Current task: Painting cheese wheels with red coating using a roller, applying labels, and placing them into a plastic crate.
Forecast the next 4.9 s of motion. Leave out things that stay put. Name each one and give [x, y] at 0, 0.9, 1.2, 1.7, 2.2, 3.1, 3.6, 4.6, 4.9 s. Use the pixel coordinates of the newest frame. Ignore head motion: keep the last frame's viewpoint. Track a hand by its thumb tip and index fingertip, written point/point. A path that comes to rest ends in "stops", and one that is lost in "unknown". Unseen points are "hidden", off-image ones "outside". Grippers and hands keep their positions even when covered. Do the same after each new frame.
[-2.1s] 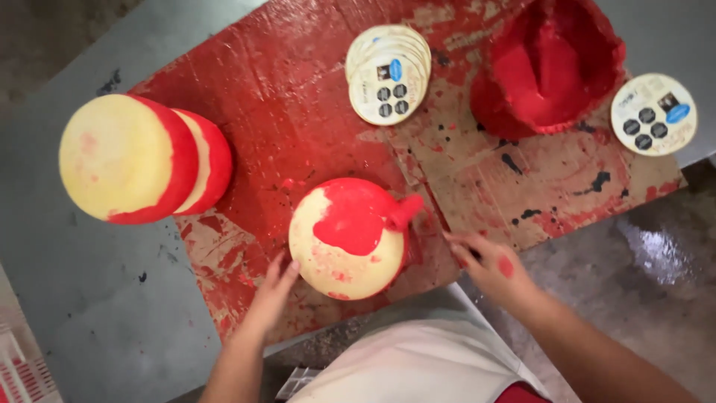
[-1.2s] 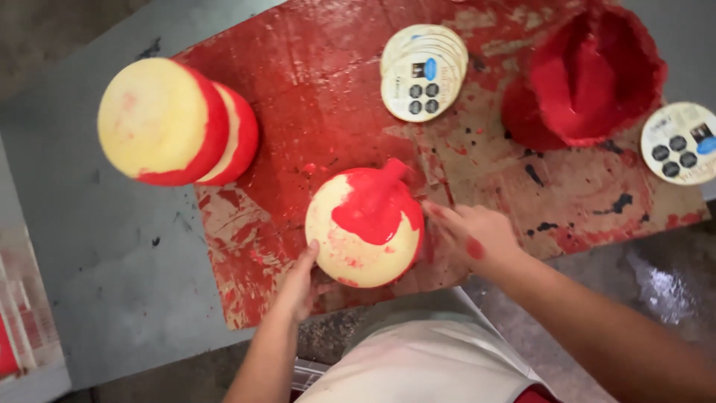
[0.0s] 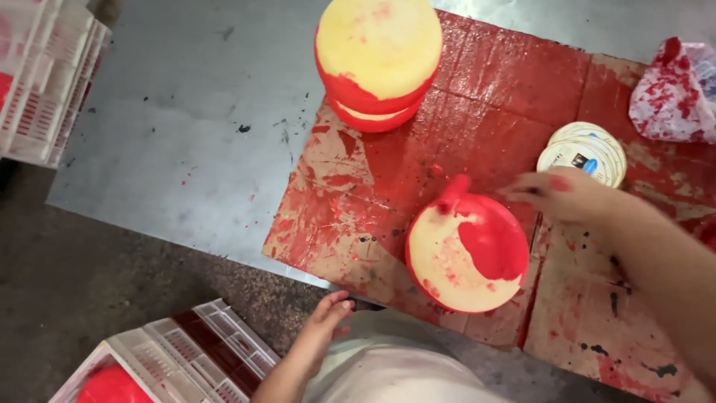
small red paint roller: [462, 188] [457, 196] [490, 201] [497, 225] [477, 257] [472, 259] [447, 260] [475, 265] [455, 230]
left hand: [346, 306]/[347, 296] [345, 296]/[348, 289] [326, 292]/[333, 285] [317, 298]/[325, 289] [310, 303]/[318, 296] [297, 307]/[306, 298] [301, 304]/[311, 295] [302, 298]/[312, 290] [307, 299]/[317, 291]
right hand: [513, 200]/[508, 200] [513, 227]/[496, 208] [537, 231]/[534, 215] [534, 269]/[520, 240] [472, 315]/[465, 316] [471, 302]/[460, 304] [448, 309]/[455, 297] [482, 309]/[483, 298] [467, 270]/[470, 259]

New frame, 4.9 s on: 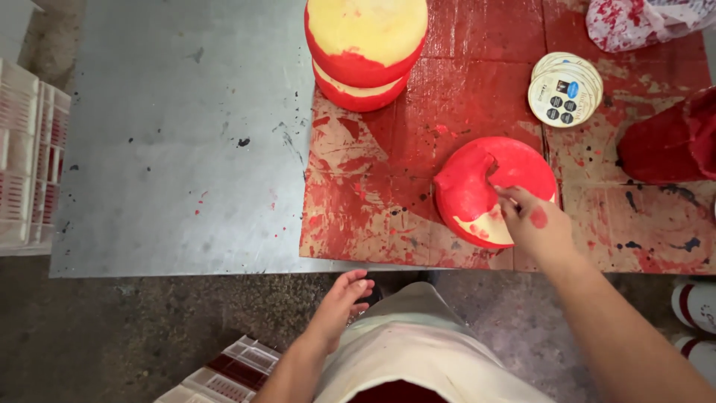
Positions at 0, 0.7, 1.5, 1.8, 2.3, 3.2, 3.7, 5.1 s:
small red paint roller: [483, 175] [480, 196] [477, 207] [507, 234] [516, 224] [528, 241] [530, 241] [544, 171]
left hand: [362, 284]/[366, 276] [362, 284]/[365, 276] [366, 287]/[369, 279] [362, 288]/[366, 281] [362, 285]/[366, 278] [364, 278]/[370, 270] [365, 280]/[369, 273] [376, 279]/[379, 273]
right hand: [507, 206]/[504, 198] [486, 230]/[475, 234] [499, 237]/[495, 257] [529, 269]/[520, 281] [534, 260]/[525, 274] [541, 277]/[530, 290] [547, 277]/[536, 288] [575, 209]/[564, 202]

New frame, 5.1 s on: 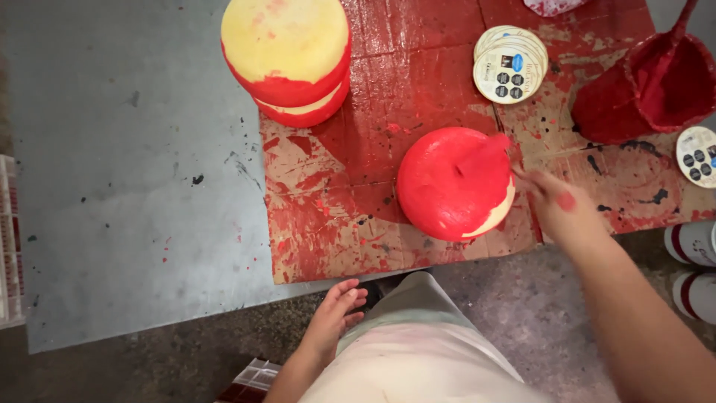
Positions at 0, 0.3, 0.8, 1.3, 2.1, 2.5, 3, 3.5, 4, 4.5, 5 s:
small red paint roller: [497, 154] [521, 198] [510, 222] [496, 247] [523, 214] [500, 238] [498, 196] [499, 229] [489, 216] [466, 210] [433, 214]
left hand: [353, 292]/[358, 284] [349, 292]/[353, 284] [361, 290]/[365, 282] [354, 294]/[359, 285] [354, 294]/[359, 285] [360, 293]/[364, 285] [356, 293]/[360, 285] [368, 290]/[372, 282] [378, 297]/[381, 289] [376, 306]/[379, 297] [377, 304]/[379, 294]
right hand: [533, 189]/[523, 182] [539, 237]/[532, 225] [517, 261]/[512, 252] [528, 294]/[515, 275] [554, 249]/[538, 238] [542, 272]/[534, 263] [520, 242]/[523, 245] [520, 268]/[524, 261] [512, 254]/[517, 247] [481, 232]/[477, 246] [465, 243]/[461, 235]

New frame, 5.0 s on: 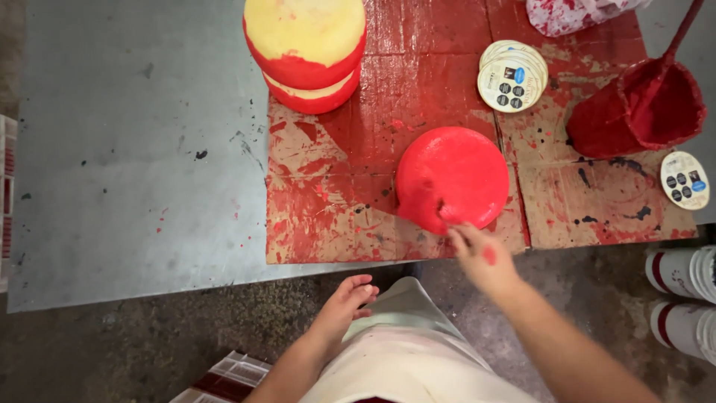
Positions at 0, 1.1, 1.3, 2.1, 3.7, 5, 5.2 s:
small red paint roller: [430, 206] [507, 201] [509, 156] [525, 206] [285, 129] outside outside
left hand: [368, 289]/[371, 281] [390, 268]/[391, 263] [399, 267]/[400, 262] [406, 252]/[402, 246] [155, 302]/[168, 298] outside outside
right hand: [458, 235]/[456, 229] [547, 209]/[543, 218] [544, 171]/[539, 181] [565, 240]/[562, 235] [300, 154]/[292, 153] outside outside

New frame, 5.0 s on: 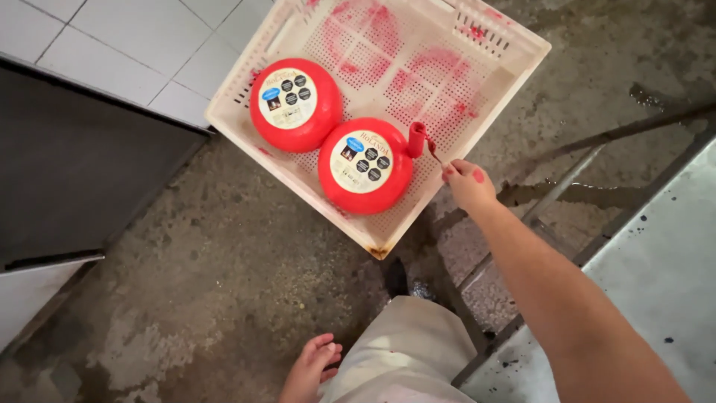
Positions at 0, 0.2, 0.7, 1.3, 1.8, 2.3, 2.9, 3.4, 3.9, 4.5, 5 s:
small red paint roller: [424, 143] [427, 154] [447, 115] [414, 148] [424, 156] [435, 150] [448, 148] [534, 165] outside outside outside
left hand: [330, 344]/[332, 340] [335, 343]/[337, 337] [341, 334]/[345, 332] [322, 359]/[326, 352] [330, 355]/[334, 348] [343, 339]/[350, 337] [345, 325]/[354, 327] [357, 327]/[362, 324] outside/[485, 400] outside outside
right hand: [447, 165]/[446, 185] [451, 167]/[446, 182] [464, 154]/[458, 170] [435, 169]/[433, 167] [458, 187]/[455, 186] [458, 189]/[454, 191] [458, 192]/[454, 190] [510, 244]/[494, 231] unknown

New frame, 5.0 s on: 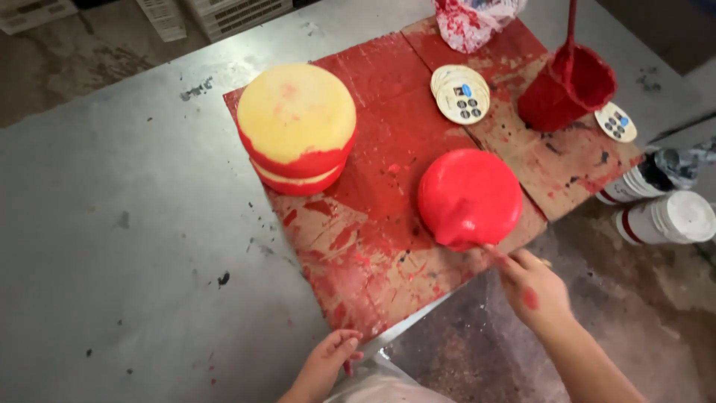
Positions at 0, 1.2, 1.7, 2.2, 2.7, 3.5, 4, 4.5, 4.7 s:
small red paint roller: [468, 235] [485, 256] [455, 212] [586, 134] [565, 129] [587, 117] stops
round printed cheese label: [462, 98] [462, 98] [462, 98] [462, 98] [462, 98] [462, 100] [469, 98] [523, 183] [510, 185]
left hand: [354, 341]/[361, 340] [458, 312]/[460, 309] [452, 300]/[454, 299] [453, 293]/[451, 289] [471, 289]/[466, 285] [455, 329]/[447, 321] [456, 315]/[449, 309] [484, 208]/[474, 209] [467, 209]/[455, 215]
right hand: [503, 273]/[490, 246] [545, 274]/[515, 255] [501, 215]/[477, 201] [621, 157]/[611, 156] [570, 152]/[562, 162] [446, 131]/[447, 114] [466, 118]/[470, 119] [547, 197]/[544, 197] [543, 193]/[535, 193]

